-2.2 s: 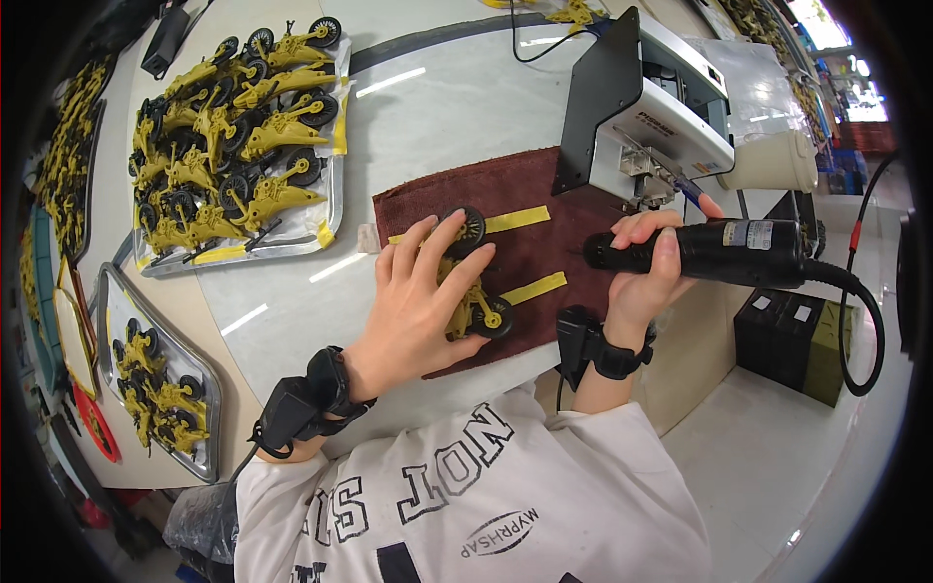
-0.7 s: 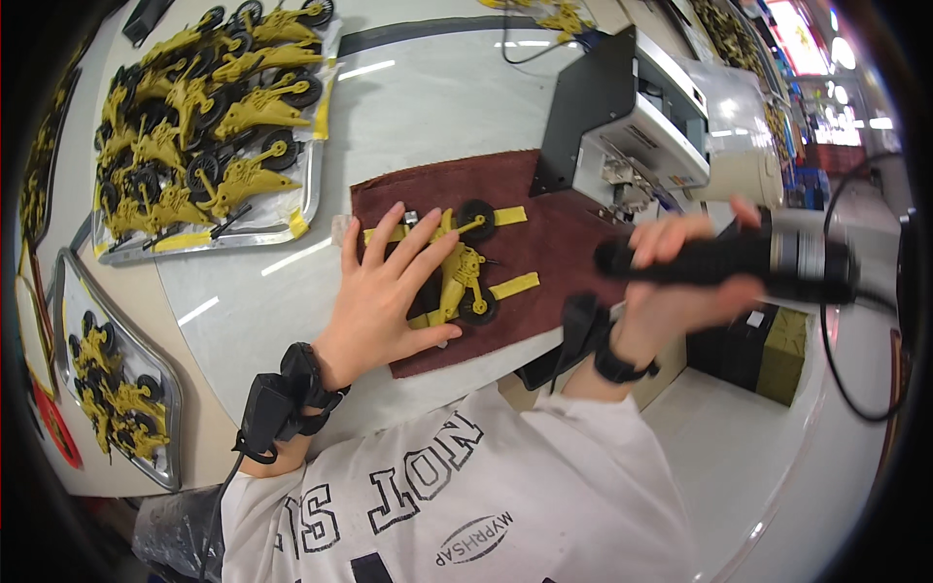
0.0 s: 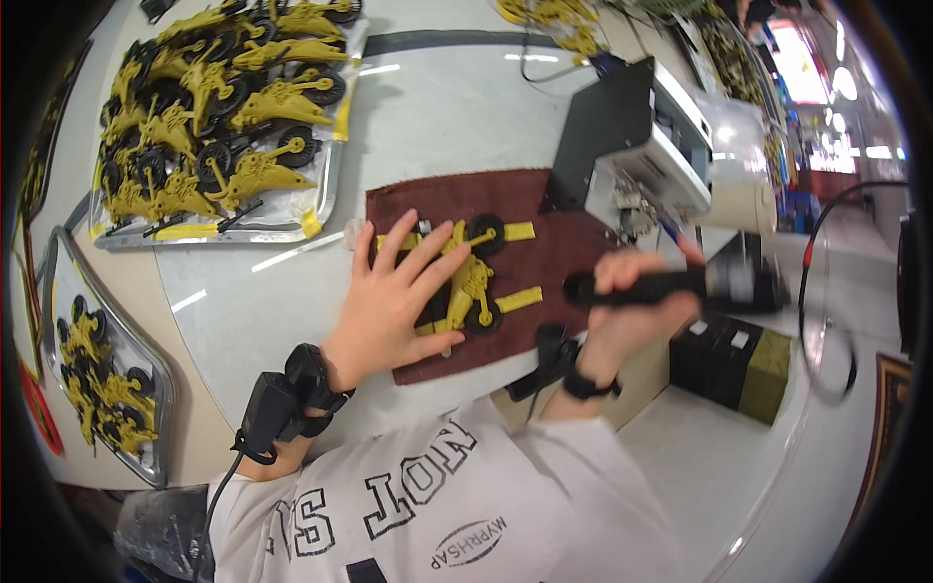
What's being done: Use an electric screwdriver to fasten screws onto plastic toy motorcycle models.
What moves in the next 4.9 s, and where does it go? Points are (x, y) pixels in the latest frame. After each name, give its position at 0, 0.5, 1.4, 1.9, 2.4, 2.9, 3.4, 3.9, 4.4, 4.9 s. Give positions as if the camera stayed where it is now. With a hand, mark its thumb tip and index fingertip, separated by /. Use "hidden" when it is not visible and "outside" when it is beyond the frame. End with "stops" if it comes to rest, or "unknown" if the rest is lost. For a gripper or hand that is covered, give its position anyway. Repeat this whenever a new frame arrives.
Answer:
black electric screwdriver: (678, 289) (659, 329) (636, 339) (659, 392) (674, 413) (685, 425) (679, 437) (704, 370) (649, 291) (596, 268)
left hand: (453, 335)/(464, 247) (464, 343)/(462, 274) (447, 331)/(446, 323) (434, 334)/(452, 337) (438, 334)/(457, 332) (447, 326)/(469, 322) (447, 331)/(462, 333) (487, 353)/(448, 250) (462, 336)/(459, 239) (454, 332)/(461, 241)
right hand: (709, 307)/(686, 235) (742, 389)/(720, 246) (716, 390)/(684, 252) (736, 461)/(771, 326) (731, 492)/(786, 357) (729, 487)/(775, 366) (716, 510)/(780, 377) (744, 457)/(781, 293) (701, 378)/(663, 177) (574, 344)/(558, 201)

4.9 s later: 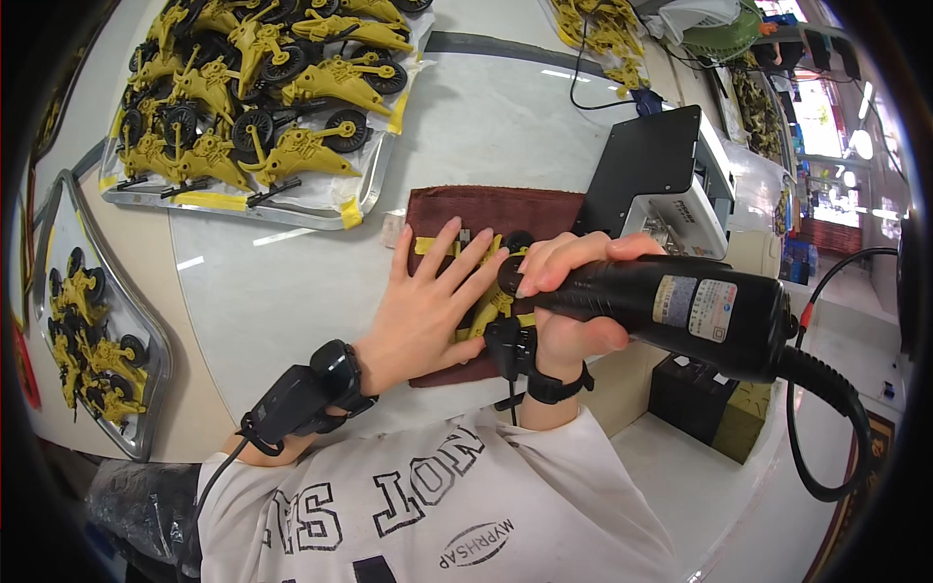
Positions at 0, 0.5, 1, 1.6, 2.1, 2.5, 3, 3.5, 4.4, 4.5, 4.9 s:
black electric screwdriver: (644, 300) (772, 331) (701, 339) (680, 248) (768, 350) (741, 316) (646, 410) (614, 399) (704, 365) (687, 358) (678, 344)
right hand: (622, 363)/(614, 236) (806, 376)/(804, 295) (733, 410)/(734, 272) (691, 273)/(659, 189) (802, 406)/(804, 307) (776, 343)/(748, 265) (630, 469)/(670, 332) (550, 446)/(604, 344) (732, 423)/(730, 302) (713, 421)/(714, 289) (700, 422)/(697, 277)

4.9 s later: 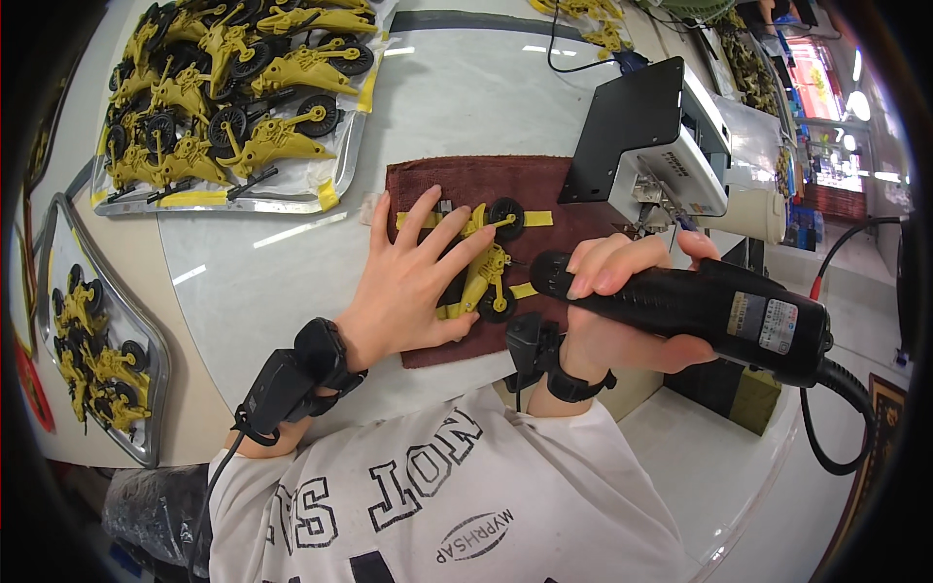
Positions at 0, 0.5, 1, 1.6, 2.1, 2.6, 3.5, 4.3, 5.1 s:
black electric screwdriver: (678, 303) (665, 275) (771, 305) (770, 268) (665, 385) (658, 340) (694, 328) (687, 334) (725, 363)
yellow toy motorcycle: (485, 264) (485, 264) (485, 264) (485, 264) (485, 264) (485, 264) (108, 351) (110, 387) (110, 387)
yellow toy motorcycle: (189, 160) (189, 160) (189, 160) (189, 160) (189, 160) (189, 160) (189, 160) (186, 157) (480, 273)
left hand: (463, 313)/(489, 233) (466, 315)/(489, 235) (466, 316)/(484, 236) (466, 315)/(488, 235) (463, 311)/(484, 230) (468, 311)/(491, 231) (133, 361)/(82, 329) (220, 174)/(178, 135) (465, 319)/(505, 254)
right hand: (709, 390)/(693, 227) (635, 329)/(623, 198) (809, 347)/(800, 264) (809, 297)/(787, 228) (674, 462)/(716, 300) (650, 398)/(655, 277) (755, 349)/(737, 278) (739, 363)/(721, 287) (754, 401)/(758, 312)

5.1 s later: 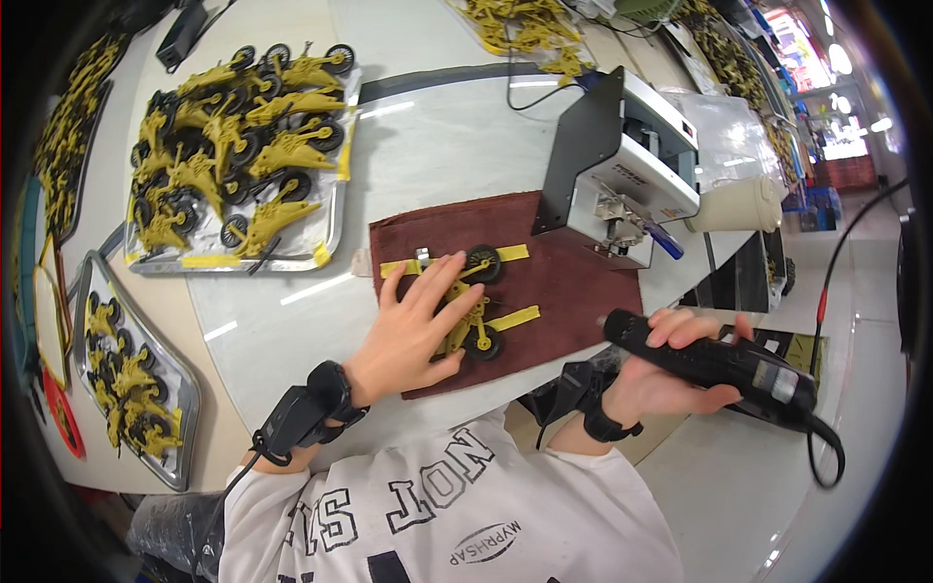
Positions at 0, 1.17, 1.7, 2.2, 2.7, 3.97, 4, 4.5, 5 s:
black electric screwdriver: (710, 364) (606, 372) (537, 389) (759, 292) (652, 343) (754, 269) (751, 256) (626, 356) (587, 286)
left hand: (454, 352)/(480, 289) (455, 345)/(453, 264) (455, 345)/(460, 268) (457, 346)/(459, 270) (455, 346)/(454, 269) (455, 344)/(457, 262) (456, 345)/(458, 262) (455, 345)/(463, 269) (456, 347)/(463, 271)
right hand: (746, 399)/(743, 304) (571, 442)/(614, 282) (498, 449)/(506, 321) (807, 341)/(802, 233) (699, 424)/(676, 242) (799, 294)/(775, 216) (793, 270)/(767, 207) (636, 443)/(633, 274) (566, 330)/(557, 224)

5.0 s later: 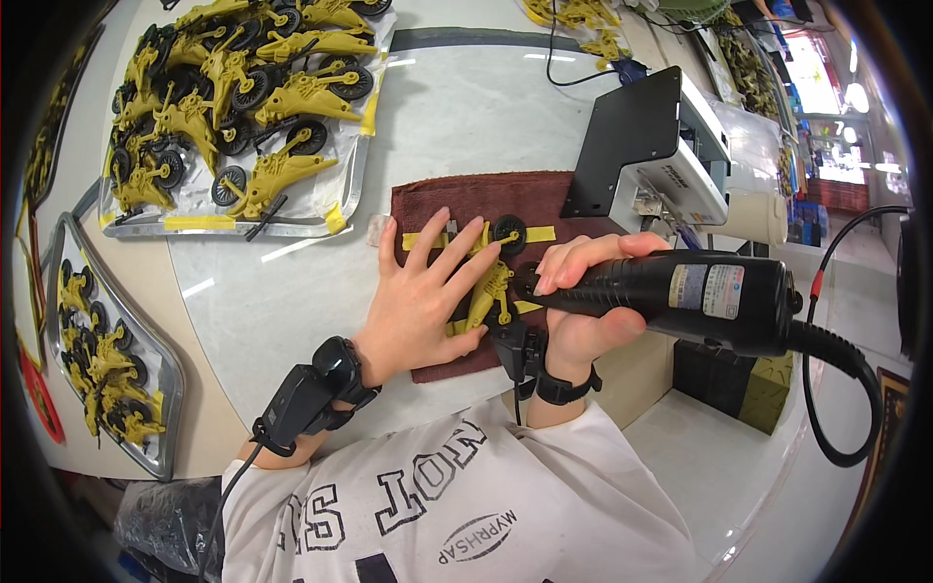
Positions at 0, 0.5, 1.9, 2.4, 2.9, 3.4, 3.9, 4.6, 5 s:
black electric screwdriver: (659, 294) (767, 340) (720, 373) (722, 309) (657, 317) (653, 315) (640, 304) (664, 485) (665, 490)
left hand: (477, 329)/(496, 250) (478, 327)/(494, 249) (474, 328)/(493, 249) (479, 330)/(495, 249) (498, 345)/(494, 310) (496, 348)/(496, 329) (488, 389)/(483, 376) (458, 321)/(460, 327) (459, 327)/(461, 326)
right hand: (642, 339)/(627, 224) (803, 395)/(818, 288) (722, 442)/(745, 305) (757, 338)/(739, 253) (734, 351)/(690, 247) (737, 335)/(684, 237) (708, 331)/(608, 249) (690, 578)/(776, 475) outside/(775, 489)

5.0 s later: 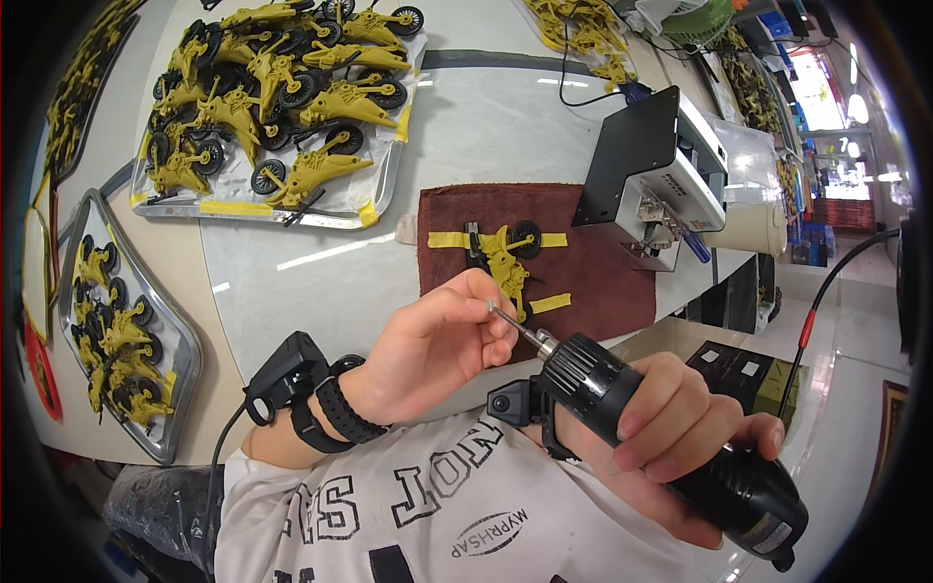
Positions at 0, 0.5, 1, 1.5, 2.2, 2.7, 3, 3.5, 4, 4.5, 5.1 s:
black electric screwdriver: (674, 443) (675, 447) (681, 443) (686, 441) (682, 445) (687, 428) (706, 417) (701, 413) (705, 409) (718, 395) (688, 246)
small silver screw: (491, 308) (499, 312) (500, 313) (504, 315) (508, 316) (513, 310) (515, 307) (520, 318) (518, 319) hidden hidden
left hand: (481, 303)/(483, 303) (487, 299)/(488, 315) (488, 307)/(508, 311) (492, 302)/(500, 315) (490, 295)/(498, 319) (505, 312)/(501, 333) (498, 306)/(494, 327) (503, 310)/(508, 326) (502, 311)/(503, 326) (517, 366)/(524, 367) (493, 333)/(514, 255)
right hand: (697, 553)/(779, 430) (701, 554)/(780, 437) (712, 549)/(786, 428) (723, 539)/(791, 423) (709, 552)/(786, 438) (723, 533)/(787, 398) (755, 510)/(802, 394) (756, 500)/(802, 375) (762, 494)/(804, 374) (779, 455)/(796, 339) (711, 278)/(672, 175)

